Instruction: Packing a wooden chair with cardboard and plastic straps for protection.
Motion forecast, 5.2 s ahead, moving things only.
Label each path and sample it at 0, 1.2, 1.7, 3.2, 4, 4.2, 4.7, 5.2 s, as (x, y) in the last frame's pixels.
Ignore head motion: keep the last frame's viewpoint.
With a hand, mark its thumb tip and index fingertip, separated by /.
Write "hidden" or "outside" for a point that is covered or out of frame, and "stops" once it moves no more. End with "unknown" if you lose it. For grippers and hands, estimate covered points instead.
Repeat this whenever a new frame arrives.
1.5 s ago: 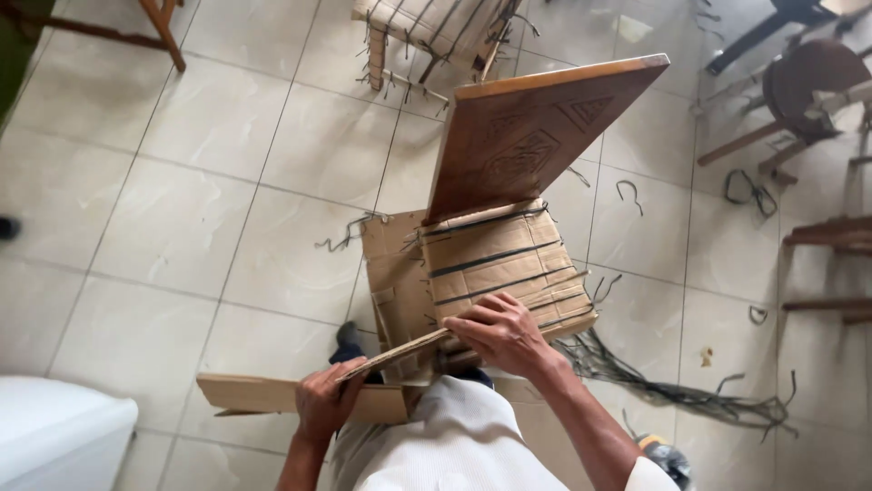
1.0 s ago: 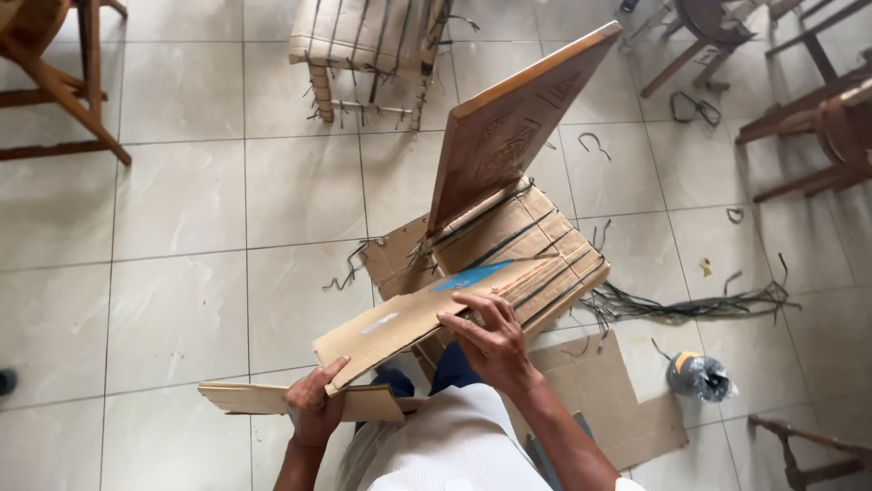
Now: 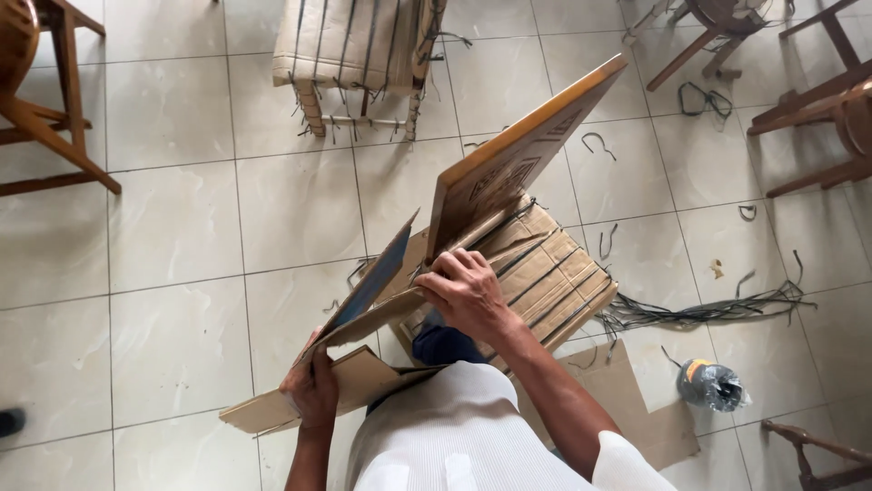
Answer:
cardboard sheet with blue print: (375, 297) (492, 138) (489, 137) (502, 124) (498, 145) (495, 142) (492, 135) (488, 139)
plain folded cardboard sheet: (320, 391) (320, 391) (320, 391) (320, 391) (355, 181) (356, 195) (421, 256) (602, 328)
left hand: (321, 344)/(315, 326) (425, 183)/(422, 166) (418, 175)/(403, 176) (403, 189)/(394, 185) (423, 191)/(412, 188) (423, 188)/(416, 184) stops
right hand: (418, 293)/(418, 282) (477, 147)/(499, 148) (439, 153)/(450, 162) (448, 140)/(462, 135) (418, 220)/(428, 217) (394, 241)/(406, 237) (458, 291)/(458, 283) (620, 381)/(633, 383)

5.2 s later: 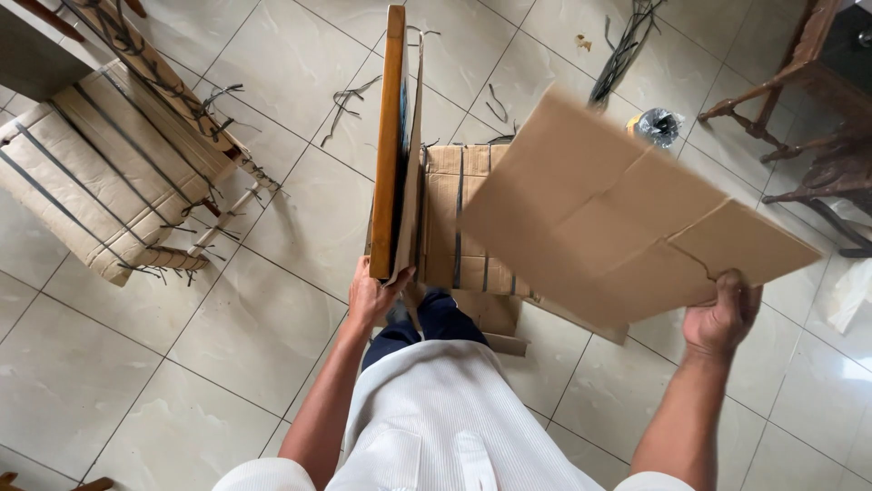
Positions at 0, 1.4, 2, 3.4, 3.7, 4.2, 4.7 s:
plain folded cardboard sheet: (634, 218) (511, 181) (542, 26) (394, 151) (392, 150) (399, 133) (397, 128)
left hand: (412, 270)/(393, 258) (412, 274)/(394, 248) (415, 272)/(396, 249) (412, 280)/(396, 269) (413, 282)/(386, 266) (432, 287)/(354, 220) (409, 257)/(376, 228)
right hand: (719, 271)/(726, 261) (583, 144)/(560, 120) (620, 9)/outside (419, 289)/(405, 274) (427, 285)/(421, 258) (414, 243)/(432, 200) (398, 263)/(408, 212)

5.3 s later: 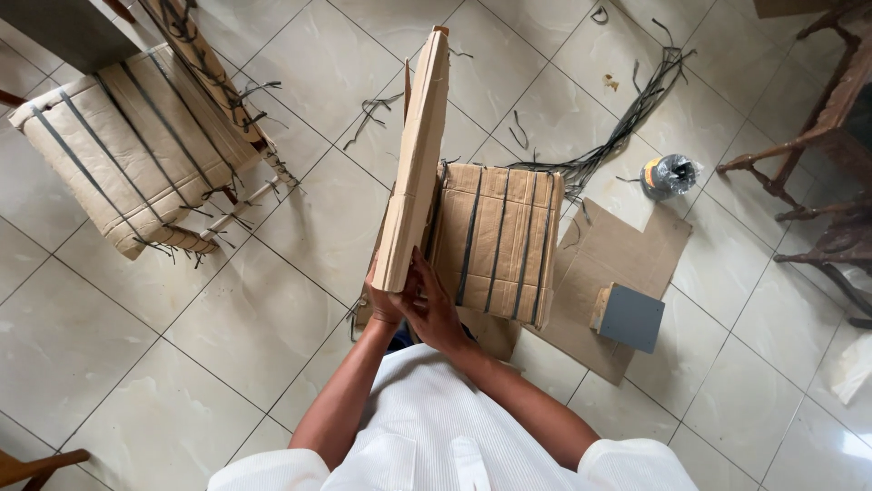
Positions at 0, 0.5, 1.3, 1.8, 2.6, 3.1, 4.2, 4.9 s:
left hand: (415, 267)/(399, 249) (415, 261)/(405, 263) (418, 284)/(405, 279) (409, 302)/(372, 279) (425, 349)/(417, 341) (430, 332)/(422, 324) (511, 339)/(503, 334) (529, 342)/(519, 340)
right hand: (393, 297)/(419, 249) (404, 314)/(415, 287) (486, 355)/(487, 353) (505, 394)/(504, 395) (525, 442)/(521, 443) (510, 434)/(504, 436) (602, 437)/(591, 443) (619, 412)/(614, 420)

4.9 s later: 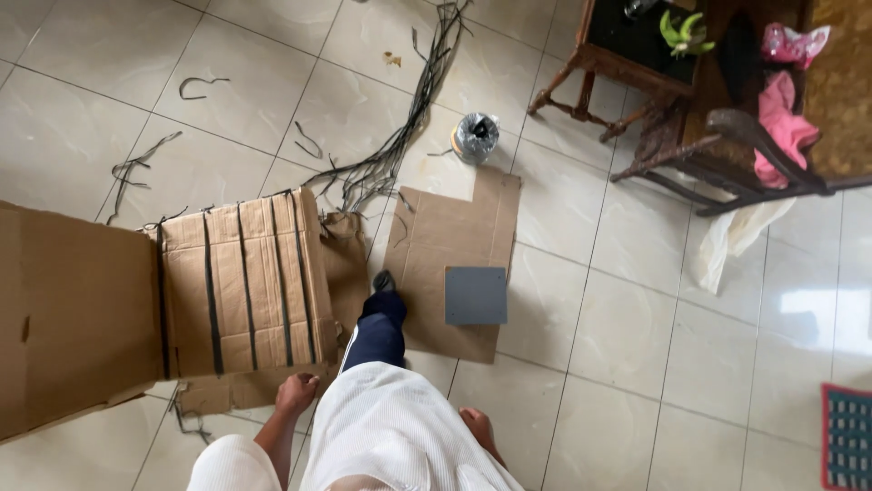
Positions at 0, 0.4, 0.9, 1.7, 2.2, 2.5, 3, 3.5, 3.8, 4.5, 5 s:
bunch of dark plastic straps: (409, 125) (409, 125) (409, 125) (409, 125) (409, 125) (409, 125) (409, 125) (392, 133) (389, 135) (397, 144) (430, 193)
left hand: (320, 374)/(315, 373) (331, 325)/(326, 324) (374, 290)/(367, 292) (483, 267)/(478, 280) (474, 229)/(452, 246) (440, 225)/(420, 236) (388, 201)/(379, 210) (387, 210)/(378, 217) (385, 207)/(379, 216) (434, 184)/(425, 189) (391, 200)/(404, 195)
right hand: (461, 406)/(462, 414) (488, 353)/(486, 355) (512, 269)/(511, 269) (507, 121)/(507, 127) (474, 165)/(475, 170) (446, 168)/(447, 168) (388, 150)/(384, 142) (378, 148)/(371, 147) (375, 140)/(376, 137) (418, 137)/(416, 134) (447, 167)/(446, 164)

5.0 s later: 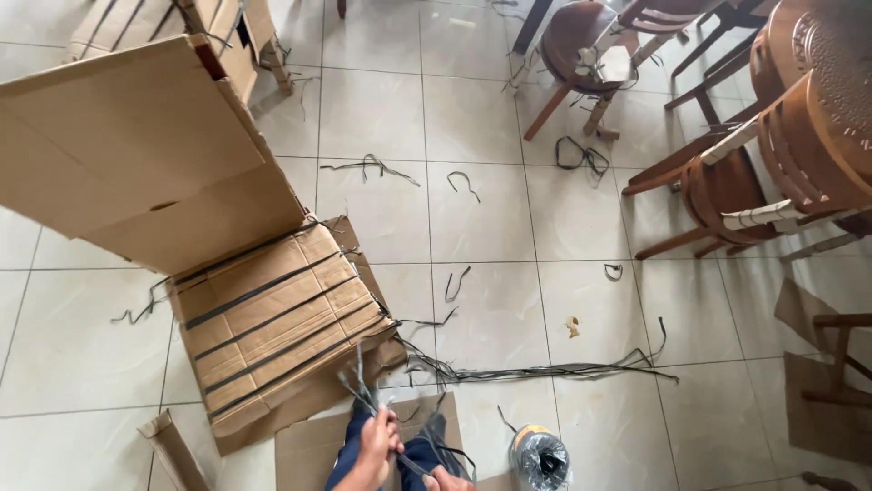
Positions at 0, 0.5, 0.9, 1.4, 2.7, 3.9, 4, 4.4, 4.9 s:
bunch of dark plastic straps: (405, 450) (389, 473) (363, 486) (318, 472) (298, 337) (285, 322) (283, 319) (289, 316) (294, 330)
left hand: (383, 406)/(393, 419) (292, 457)/(308, 474) outside outside (77, 364)/(104, 364) (145, 322)/(156, 313) (149, 323)/(160, 310) (154, 321)/(159, 315) (172, 326)/(175, 326)
right hand: (438, 463)/(444, 460) outside outside outside (311, 285)/(316, 280) (169, 318)/(164, 299) (144, 328)/(133, 315) (138, 322)/(124, 313) (159, 284)/(165, 283)

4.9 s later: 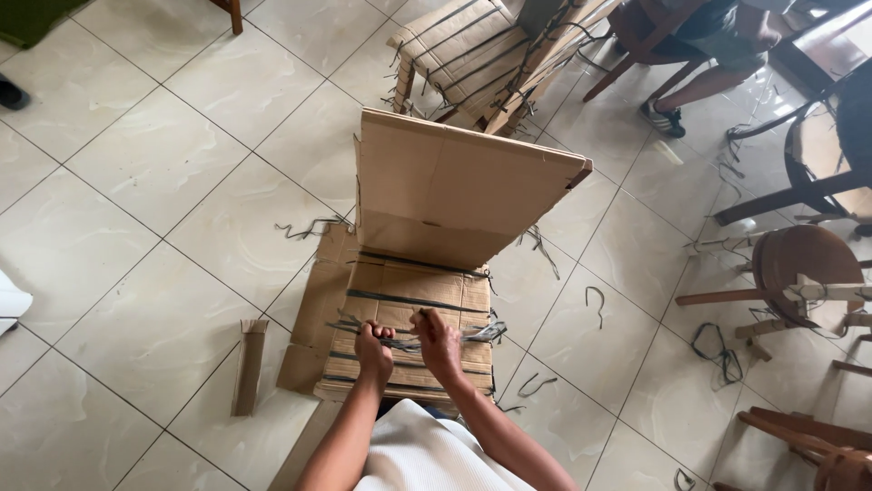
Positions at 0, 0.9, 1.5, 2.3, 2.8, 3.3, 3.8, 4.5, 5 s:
bunch of dark plastic straps: (416, 341) (445, 307) stops
single grey plastic strap: (406, 330) (401, 327) (276, 302) (253, 297) (302, 225) (351, 109) (411, 28) (455, 48) (482, 41)
left hand: (371, 321)/(373, 324) (378, 355)/(381, 336) (215, 284)/(234, 288) (241, 298)/(255, 278) (269, 222)/(268, 226) (320, 90)/(318, 90) outside (449, 35)/(450, 47) (477, 23)/(477, 30)
right hand: (418, 319)/(418, 318) (364, 349)/(360, 341) (306, 314)/(309, 307) (256, 303)/(262, 299) (328, 231)/(337, 226) (383, 136)/(390, 132) (410, 64)/(415, 61) (449, 45)/(453, 48) (469, 47)/(478, 55)

